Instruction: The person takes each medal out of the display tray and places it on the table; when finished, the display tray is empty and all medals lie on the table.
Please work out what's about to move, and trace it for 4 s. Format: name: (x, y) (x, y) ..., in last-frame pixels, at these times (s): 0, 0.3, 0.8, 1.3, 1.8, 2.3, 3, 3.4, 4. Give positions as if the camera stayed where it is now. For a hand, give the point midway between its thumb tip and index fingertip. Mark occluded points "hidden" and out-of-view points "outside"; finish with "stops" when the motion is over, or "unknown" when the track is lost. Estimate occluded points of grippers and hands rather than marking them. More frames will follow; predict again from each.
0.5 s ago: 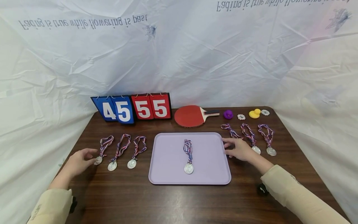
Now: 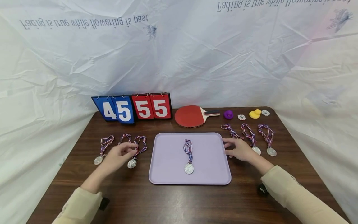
silver medal with striped ribbon: (189, 166) (189, 166) (189, 166) (190, 166) (191, 166) (189, 166) (161, 153) (131, 149) (94, 148)
left hand: (137, 150) (164, 159) (188, 168) (188, 170) (189, 170) (187, 170) (158, 155) (127, 150) (89, 150)

